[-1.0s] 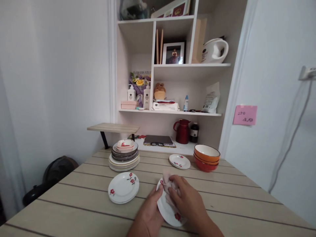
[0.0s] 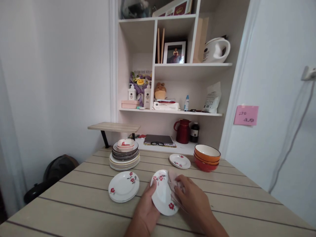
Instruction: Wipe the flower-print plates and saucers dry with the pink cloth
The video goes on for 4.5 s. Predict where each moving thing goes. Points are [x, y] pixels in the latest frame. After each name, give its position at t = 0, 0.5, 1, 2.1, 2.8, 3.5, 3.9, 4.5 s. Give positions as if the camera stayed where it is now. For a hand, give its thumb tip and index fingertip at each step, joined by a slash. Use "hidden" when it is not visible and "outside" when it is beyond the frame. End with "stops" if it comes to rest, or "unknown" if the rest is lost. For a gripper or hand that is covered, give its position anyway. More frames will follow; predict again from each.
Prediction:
white plate with red flowers: [165, 193] [170, 198] [159, 189] [162, 189] [161, 189] [159, 188] [168, 196] [168, 195]
pink cloth: [173, 182] [171, 181] [169, 183] [174, 183] [171, 182] [166, 188] [168, 181] [168, 180]
left hand: [159, 180]/[163, 177] [164, 183]/[167, 178] [154, 179]/[161, 176] [154, 179]/[162, 176] [154, 178]/[162, 176] [150, 178]/[160, 176] [159, 180]/[168, 179] [158, 179]/[169, 178]
right hand: [179, 187]/[176, 183] [176, 186]/[174, 183] [175, 190]/[172, 186] [179, 184]/[178, 184] [176, 191]/[173, 186] [172, 195]/[168, 188] [172, 188]/[169, 181] [173, 187]/[171, 182]

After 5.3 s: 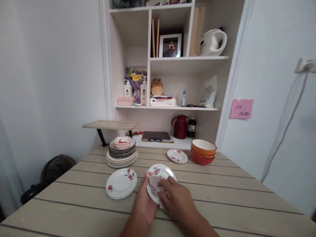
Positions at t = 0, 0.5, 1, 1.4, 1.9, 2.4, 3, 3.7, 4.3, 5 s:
white plate with red flowers: [161, 184] [166, 187] [165, 186] [171, 193] [172, 189] [161, 185] [159, 183] [159, 184] [156, 182] [165, 187]
pink cloth: [156, 184] [160, 180] [163, 179] [160, 176] [157, 186] [160, 181] [163, 179] [154, 184] [157, 183] [180, 172]
left hand: [152, 175]/[161, 174] [156, 174]/[166, 175] [155, 173]/[165, 174] [160, 176]/[170, 178] [157, 176]/[167, 178] [152, 175]/[161, 173] [149, 175]/[158, 171] [150, 175]/[158, 173] [146, 174]/[156, 172] [154, 174]/[161, 173]
right hand: [163, 192]/[160, 187] [166, 188]/[163, 183] [168, 186]/[165, 182] [166, 183]/[163, 174] [161, 190]/[158, 183] [166, 188]/[164, 183] [168, 186]/[167, 182] [162, 193]/[158, 185] [164, 191]/[161, 184] [181, 168]/[177, 166]

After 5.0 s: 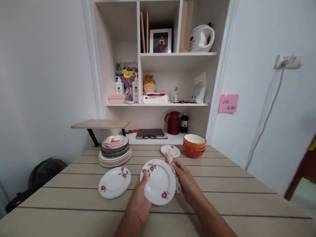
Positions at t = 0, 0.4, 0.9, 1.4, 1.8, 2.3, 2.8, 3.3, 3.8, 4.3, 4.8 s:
white plate with red flowers: [158, 182] [159, 183] [157, 177] [158, 178] [159, 181] [151, 176] [162, 178] [163, 181] [149, 174] [156, 178] [153, 180]
pink cloth: [172, 167] [171, 163] [164, 168] [157, 173] [165, 168] [164, 167] [169, 164] [169, 166] [164, 170] [175, 174] [174, 160]
left hand: [147, 171]/[154, 169] [149, 171]/[153, 168] [150, 170]/[148, 164] [156, 179]/[148, 165] [156, 174]/[153, 174] [145, 171]/[144, 169] [157, 175]/[152, 172] [157, 177]/[153, 177] [146, 172]/[143, 166] [152, 173]/[159, 169] [149, 174]/[153, 171]
right hand: [172, 163]/[169, 161] [166, 170]/[164, 159] [163, 176]/[159, 165] [168, 179]/[163, 179] [165, 179]/[165, 177] [156, 176]/[154, 160] [168, 177]/[162, 163] [168, 182]/[161, 166] [154, 177]/[153, 165] [160, 175]/[157, 167] [175, 163]/[172, 152]

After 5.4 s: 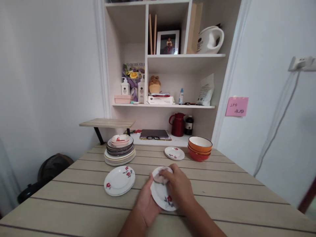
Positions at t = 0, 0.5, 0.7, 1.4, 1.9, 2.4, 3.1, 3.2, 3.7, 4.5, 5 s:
white plate with red flowers: [164, 188] [160, 184] [164, 188] [165, 189] [154, 182] [162, 187] [166, 193] [167, 192] [158, 184] [160, 185] [162, 188]
pink cloth: [161, 176] [153, 184] [158, 180] [157, 180] [154, 187] [165, 178] [158, 178] [162, 177] [160, 186] [165, 179] [156, 184]
left hand: [155, 172]/[166, 173] [150, 173]/[159, 173] [155, 173]/[165, 175] [157, 174]/[166, 177] [148, 173]/[158, 172] [154, 174]/[164, 174] [158, 176]/[168, 179] [158, 177]/[168, 179] [150, 173]/[160, 172] [152, 173]/[161, 171] [153, 173]/[164, 175]
right hand: [167, 178]/[160, 175] [156, 189]/[147, 179] [165, 179]/[156, 173] [164, 181]/[160, 180] [162, 189]/[158, 188] [171, 179]/[169, 178] [165, 179]/[163, 181] [168, 177]/[166, 178] [167, 185]/[165, 185] [171, 179]/[169, 180] [163, 185]/[160, 186]

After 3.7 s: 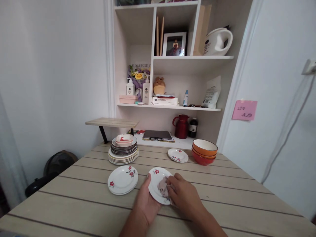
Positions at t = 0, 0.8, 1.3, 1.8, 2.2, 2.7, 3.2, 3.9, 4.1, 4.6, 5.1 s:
white plate with red flowers: [161, 186] [163, 186] [165, 190] [165, 188] [165, 188] [168, 191] [166, 188] [171, 196] [168, 190] [168, 191] [158, 183]
pink cloth: [163, 187] [169, 181] [160, 186] [170, 180] [160, 184] [174, 180] [164, 179] [163, 180] [166, 177] [160, 183] [165, 179]
left hand: [153, 173]/[164, 173] [155, 174]/[164, 173] [156, 174]/[167, 176] [155, 174]/[166, 175] [156, 173]/[168, 176] [160, 176]/[169, 177] [161, 175]/[169, 174] [163, 175]/[176, 180] [158, 173]/[171, 174] [159, 173]/[172, 176] [149, 172]/[161, 169]
right hand: [171, 187]/[168, 186] [175, 181]/[172, 182] [166, 186]/[163, 188] [177, 180]/[175, 181] [167, 184]/[163, 186] [180, 178]/[178, 180] [170, 180]/[167, 181] [169, 183]/[165, 181] [173, 180]/[170, 178] [167, 186]/[163, 184] [172, 183]/[169, 182]

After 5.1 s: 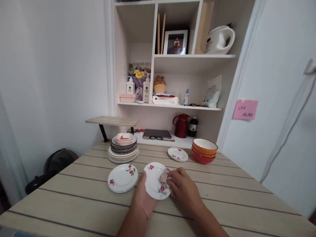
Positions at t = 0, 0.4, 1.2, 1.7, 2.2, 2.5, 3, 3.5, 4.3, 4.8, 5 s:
white plate with red flowers: [157, 181] [165, 187] [159, 182] [169, 190] [162, 185] [172, 194] [164, 187] [175, 200] [176, 202] [168, 192] [171, 197]
pink cloth: [164, 178] [159, 181] [160, 184] [168, 176] [159, 184] [166, 176] [162, 182] [170, 174] [167, 174] [166, 179] [165, 181]
left hand: [149, 170]/[161, 168] [158, 172]/[169, 173] [152, 170]/[164, 170] [160, 174]/[170, 174] [155, 171]/[166, 173] [164, 176]/[174, 177] [156, 170]/[167, 173] [165, 177]/[176, 181] [169, 180]/[176, 182] [160, 172]/[171, 176] [163, 174]/[175, 179]
right hand: [172, 181]/[169, 180] [167, 185]/[162, 183] [168, 185]/[164, 184] [174, 177]/[172, 176] [166, 186]/[163, 186] [172, 178]/[170, 176] [169, 185]/[166, 184] [176, 175]/[174, 175] [173, 177]/[170, 176] [173, 183]/[169, 181] [168, 184]/[164, 183]

